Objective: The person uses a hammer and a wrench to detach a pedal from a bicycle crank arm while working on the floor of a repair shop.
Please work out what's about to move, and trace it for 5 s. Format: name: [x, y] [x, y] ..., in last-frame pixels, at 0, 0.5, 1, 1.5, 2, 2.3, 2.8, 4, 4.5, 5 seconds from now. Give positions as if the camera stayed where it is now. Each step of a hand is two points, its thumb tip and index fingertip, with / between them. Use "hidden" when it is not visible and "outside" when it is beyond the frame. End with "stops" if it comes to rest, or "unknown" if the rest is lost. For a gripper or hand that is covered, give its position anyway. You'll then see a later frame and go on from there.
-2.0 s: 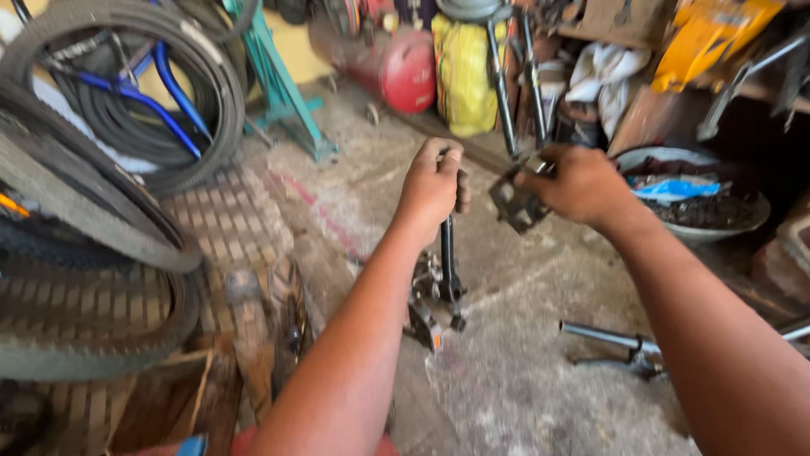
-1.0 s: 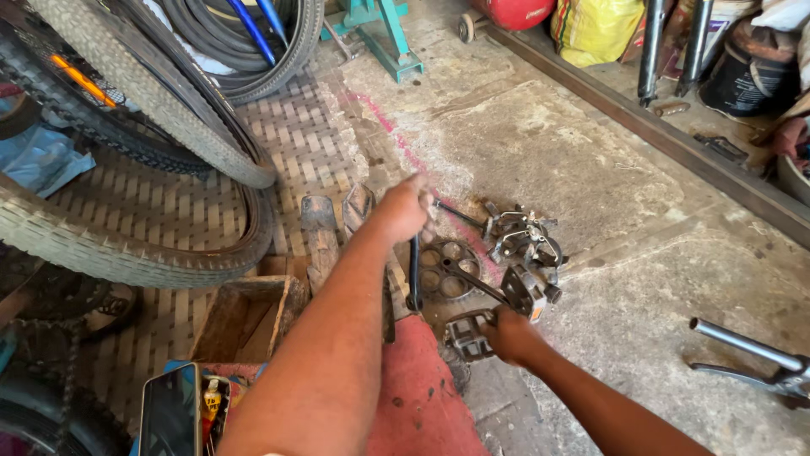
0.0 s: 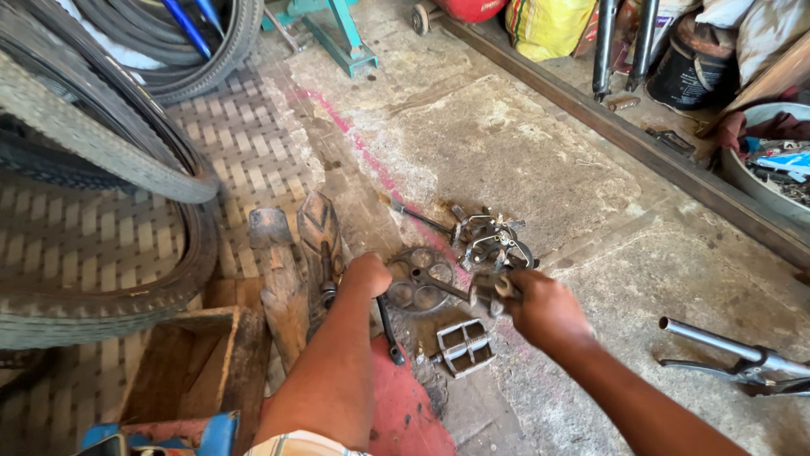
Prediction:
crank arm with chainring and pedal: [449, 289] [533, 236] [686, 7] [708, 37] [730, 62] [752, 60] outside outside outside outside
silver open-ended wrench: [505, 289] [684, 148] outside hidden outside outside outside outside outside outside
left hand: [379, 275]/[378, 271] [541, 226]/[520, 174] outside/[694, 8] outside outside outside outside outside outside outside/[783, 85]
right hand: [504, 297]/[505, 292] [615, 154]/[624, 106] outside unknown

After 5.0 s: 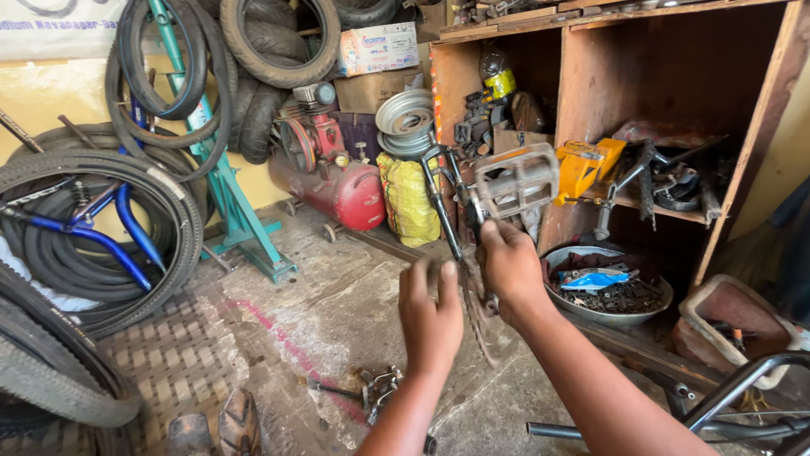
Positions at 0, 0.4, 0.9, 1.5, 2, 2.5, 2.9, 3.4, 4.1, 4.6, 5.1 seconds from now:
crank arm with chainring and pedal: [481, 247] [452, 276] [466, 368] [473, 395] [465, 401] [473, 391] [457, 391] [469, 401] [460, 419] [465, 444] [489, 415]
silver open-ended wrench: [481, 215] [445, 238] [468, 332] [478, 384] [469, 388] [480, 380] [464, 382] [477, 391] [513, 313] [491, 370] [508, 346]
left hand: [449, 266]/[441, 272] [435, 251]/[443, 253] [456, 390]/[453, 377] [469, 426]/[470, 436] [459, 429]/[461, 442] [470, 404]/[468, 414] [450, 408]/[454, 425] [463, 418]/[461, 429] [427, 445]/[423, 442] [468, 388]/[494, 404] [443, 383]/[443, 378]
right hand: [485, 221]/[474, 238] [456, 251]/[456, 265] [472, 339]/[466, 349] [477, 384]/[467, 397] [467, 386]/[466, 402] [480, 377]/[471, 399] [459, 381]/[463, 405] [473, 394]/[478, 410] [517, 327]/[525, 318] [496, 389]/[493, 382] [517, 351]/[514, 352]

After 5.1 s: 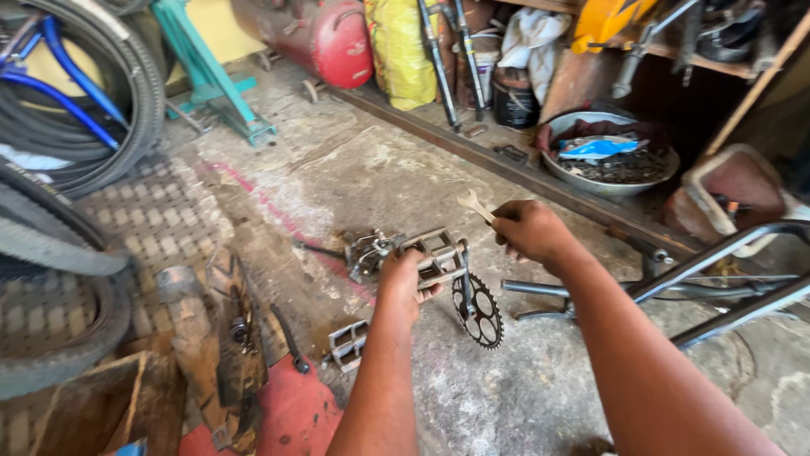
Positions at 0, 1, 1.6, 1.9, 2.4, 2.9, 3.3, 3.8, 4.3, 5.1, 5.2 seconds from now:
crank arm with chainring and pedal: [464, 281] [429, 277] [444, 277] [449, 272] [453, 296] [449, 284] [476, 276] [474, 281] [431, 291] [453, 308] [454, 310]
silver open-ended wrench: [489, 217] [447, 243] [442, 236] [446, 231] [456, 240] [423, 215] [459, 201] [477, 213] [427, 222] [458, 240] [464, 243]
steel claw hammer: hidden hidden hidden hidden [604, 409] [604, 409] [604, 409] [613, 396] [601, 224] [550, 162] [554, 174]
left hand: [422, 252]/[422, 248] [384, 280]/[380, 258] [404, 275]/[405, 264] [427, 249]/[411, 258] [465, 252]/[446, 255] [426, 217]/[444, 239] [465, 205]/[475, 233] [481, 215]/[488, 245] [422, 230]/[434, 263] [452, 250]/[446, 291] [459, 252]/[453, 290]
right hand: [497, 221]/[494, 224] [453, 245]/[455, 242] [436, 214]/[438, 201] [441, 222]/[441, 204] [442, 205]/[445, 187] [573, 360]/[574, 338] outside/[585, 430] [564, 413]/[573, 389] [537, 172]/[544, 169] [456, 171]/[450, 152] [468, 189]/[474, 194]

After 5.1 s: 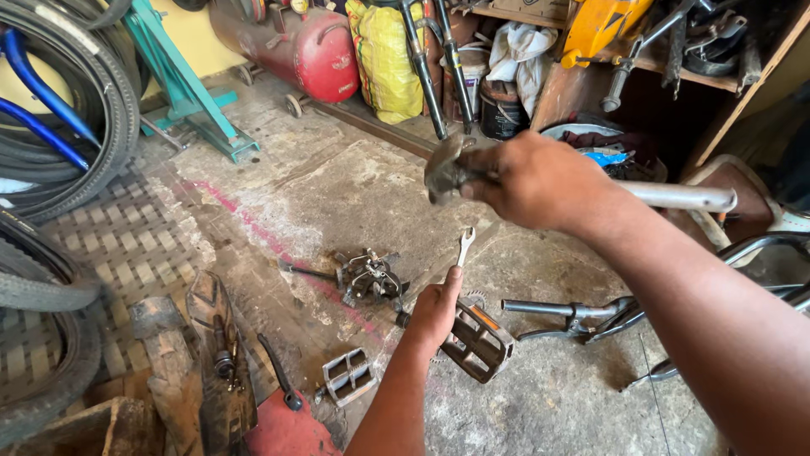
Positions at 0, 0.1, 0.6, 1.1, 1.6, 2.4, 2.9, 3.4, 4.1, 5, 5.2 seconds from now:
steel claw hammer: [576, 186] [584, 201] [582, 197] [586, 186] [558, 201] [581, 213] [612, 198] [591, 174] [586, 172] [593, 112] [582, 197]
left hand: [457, 270]/[450, 313] [464, 272]/[458, 313] [466, 272]/[452, 315] [446, 268]/[452, 312] [454, 269]/[452, 266] [464, 260]/[448, 249] [453, 261]/[448, 249] [464, 260]/[457, 248] [455, 261]/[452, 256] [458, 259]/[449, 245] [460, 259]/[450, 248]
right hand: [467, 192]/[460, 171] [479, 210]/[484, 214] [473, 211]/[474, 195] [486, 187]/[489, 172] [512, 213]/[500, 180] [535, 217]/[539, 189] [519, 193]/[520, 174] [502, 190]/[483, 172] [505, 183]/[493, 169] [537, 91]/[541, 63] [491, 208]/[478, 188]

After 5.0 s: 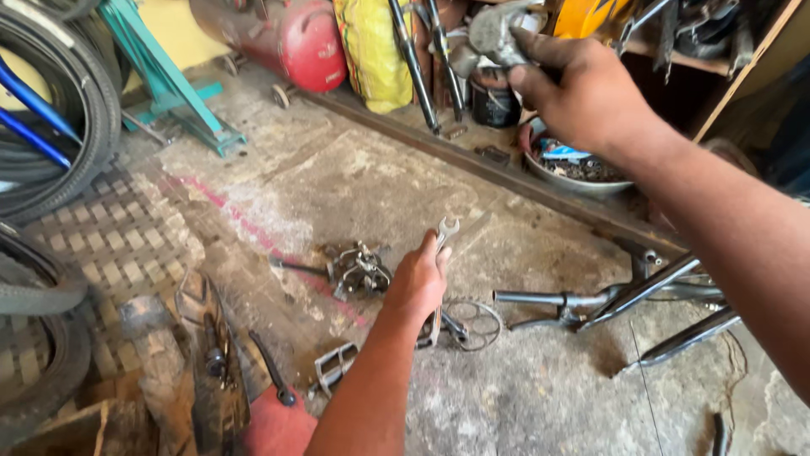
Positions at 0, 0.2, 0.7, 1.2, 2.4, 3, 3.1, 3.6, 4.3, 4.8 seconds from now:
crank arm with chainring and pedal: [445, 320] [447, 321] [451, 329] [442, 321] [435, 284] [458, 206] [461, 205] [496, 290] [475, 267] [401, 206]
silver open-ended wrench: [440, 243] [444, 241] [450, 247] [426, 240] [407, 220] [432, 116] [423, 115] [425, 180] [431, 194] [376, 96]
steel claw hammer: [576, 95] [567, 182] [566, 143] [556, 191] [572, 141] [513, 148] [511, 142] [505, 201] [520, 205] [544, 174]
left hand: [446, 250]/[437, 237] [449, 250]/[439, 239] [456, 251]/[446, 241] [435, 246]/[420, 227] [416, 235]/[427, 278] [506, 177]/[474, 135] [499, 192]/[495, 163] [498, 224]/[456, 190] [481, 201]/[446, 192] [407, 132]/[441, 161]
right hand: [517, 75]/[520, 44] [477, 197]/[463, 178] [496, 135]/[477, 127] [508, 186]/[502, 159] [539, 132]/[541, 145] [441, 129]/[463, 115] [444, 137]/[464, 115] [446, 187]/[450, 173] [453, 205]/[452, 189] [479, 78]/[483, 93]

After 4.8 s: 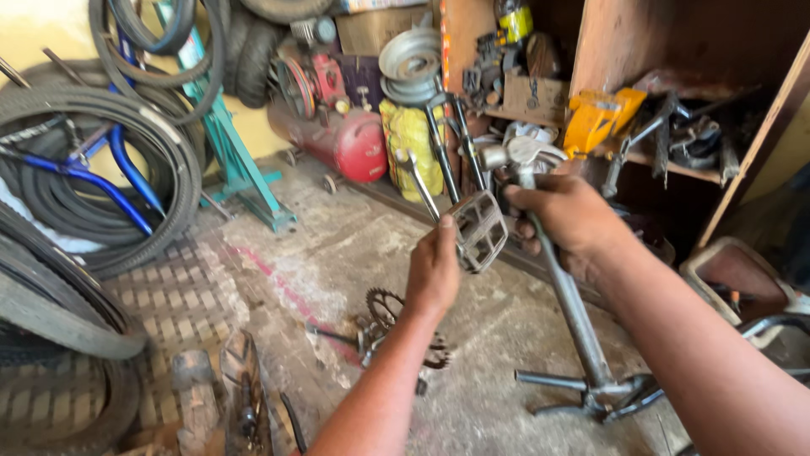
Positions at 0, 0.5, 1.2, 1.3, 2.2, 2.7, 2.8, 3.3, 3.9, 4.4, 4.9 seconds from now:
crank arm with chainring and pedal: [437, 279] [425, 239] [458, 286] [461, 275] [443, 278] [439, 281] [443, 283] [391, 262] [396, 256] [418, 258] [464, 269]
silver open-ended wrench: [424, 193] [413, 171] [428, 190] [439, 174] [492, 186] [464, 213] [451, 222] [440, 246] [462, 242] [463, 213] [489, 176]
steel claw hammer: [554, 263] [524, 230] [508, 247] [515, 239] [570, 207] [534, 223] [518, 231] [600, 250] [611, 280] [562, 261] [564, 215]
left hand: [446, 221]/[472, 244] [451, 210]/[457, 208] [465, 248]/[476, 271] [459, 245]/[476, 257] [478, 224]/[455, 217] [428, 205]/[433, 227] [434, 217]/[454, 240] [420, 221]/[425, 229] [432, 217]/[435, 238] [437, 204]/[435, 219] [484, 221]/[484, 234]
right hand: [504, 189]/[507, 199] [473, 196]/[486, 205] [460, 228]/[477, 225] [469, 217]/[478, 219] [521, 162]/[528, 157] [473, 207]/[473, 173] [464, 223]/[457, 188] [542, 216]/[528, 207] [548, 275]/[541, 249] [492, 214]/[505, 224] [505, 180]/[515, 163]

